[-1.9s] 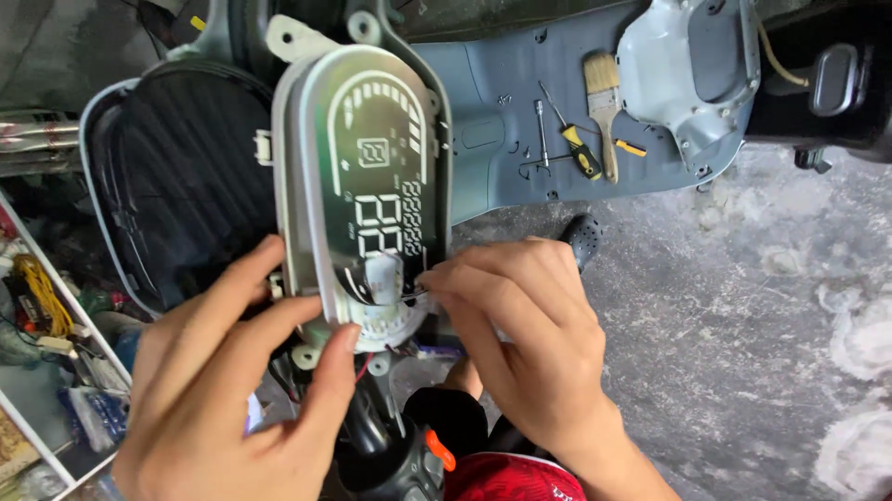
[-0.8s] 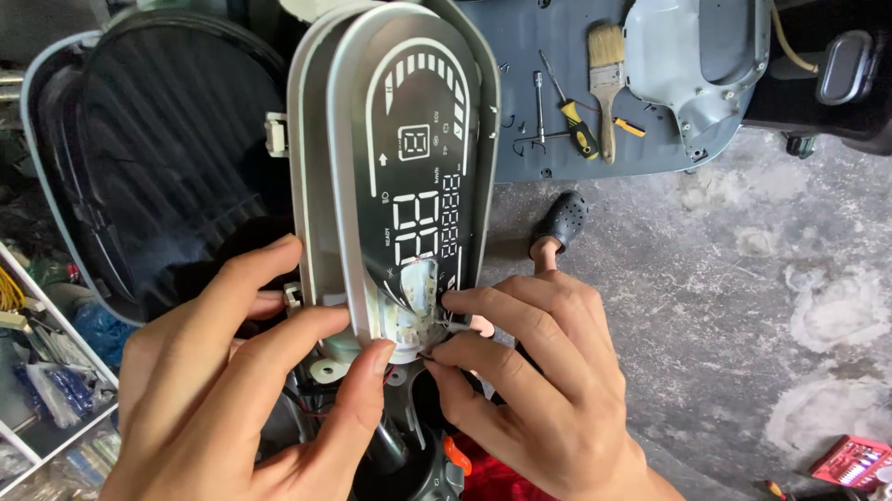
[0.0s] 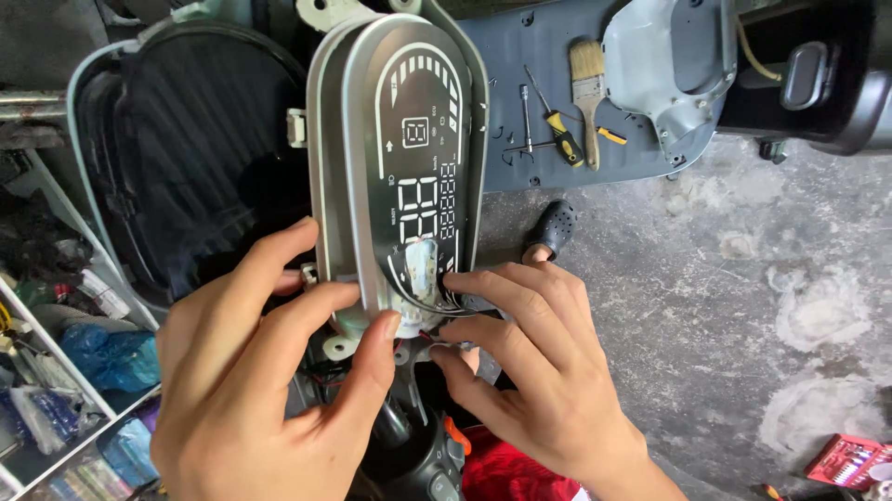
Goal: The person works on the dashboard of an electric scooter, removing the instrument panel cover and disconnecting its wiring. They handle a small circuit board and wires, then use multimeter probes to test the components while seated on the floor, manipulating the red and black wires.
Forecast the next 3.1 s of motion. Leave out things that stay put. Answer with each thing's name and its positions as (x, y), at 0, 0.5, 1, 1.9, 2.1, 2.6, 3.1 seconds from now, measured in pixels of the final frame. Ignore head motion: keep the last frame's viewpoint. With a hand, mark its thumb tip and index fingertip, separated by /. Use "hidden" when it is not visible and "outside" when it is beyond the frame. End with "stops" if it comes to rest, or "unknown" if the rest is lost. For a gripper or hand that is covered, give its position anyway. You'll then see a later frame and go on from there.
red and black wire: (443, 341) (421, 324) (394, 362) (341, 437) (358, 459) (287, 447) (191, 475)
black speedometer faceplate film: (418, 174) (425, 164) (375, 223) hidden hidden hidden hidden
left hand: (387, 324)/(349, 290) (374, 318)/(336, 297) (300, 377)/(275, 342) (255, 490)/(236, 480) outside (178, 496)/(195, 496) outside
right hand: (444, 358)/(455, 325) (437, 364)/(438, 339) (394, 407)/(395, 383) (421, 416)/(433, 401) (447, 416)/(459, 401) (451, 409)/(469, 390) (413, 427)/(429, 403)

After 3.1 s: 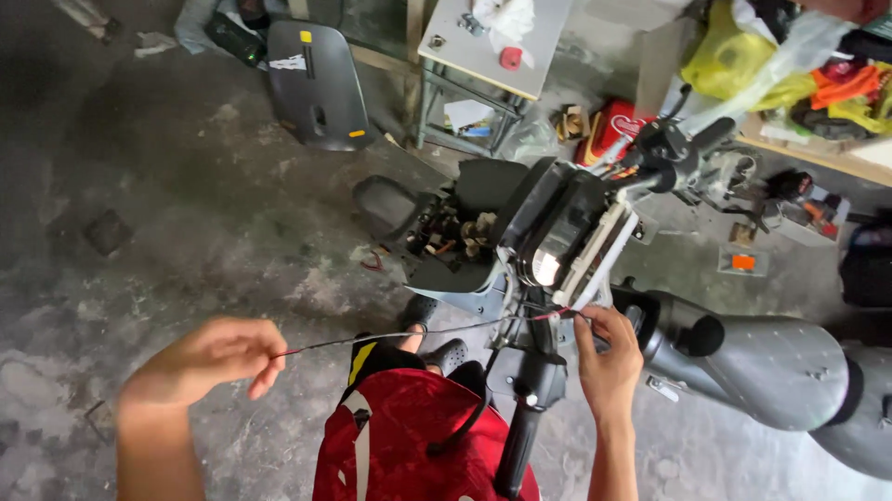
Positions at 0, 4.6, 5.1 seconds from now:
red and black wire: (418, 331) outside outside
crumpled white tissue: hidden (341, 435) outside
left hand: (266, 364)/(277, 369) (359, 414)/(362, 417) (444, 278)/(446, 282)
right hand: (580, 321)/(588, 312) (347, 464)/(361, 451) outside

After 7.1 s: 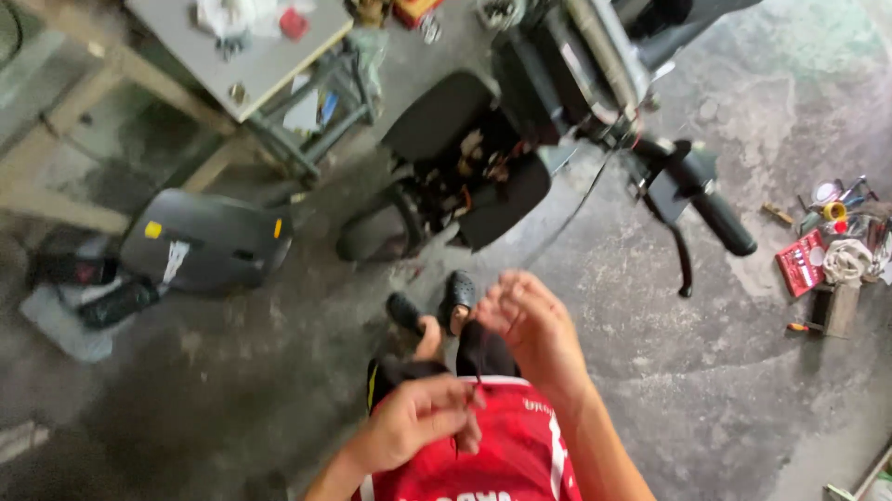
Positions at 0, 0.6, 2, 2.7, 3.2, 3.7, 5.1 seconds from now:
red and black wire: (569, 220) (537, 364) (657, 457) (658, 463) (655, 459) (666, 461) (638, 323)
left hand: (461, 412)/(478, 404) (518, 411)/(537, 383) (602, 478)/(605, 471) (606, 478)/(603, 466) (607, 477)/(602, 463) (610, 448)/(600, 446) (575, 408)/(570, 398)
right hand: (516, 290)/(502, 279) (554, 424)/(519, 412) (601, 483)/(575, 482) outside outside outside (591, 451)/(601, 456)

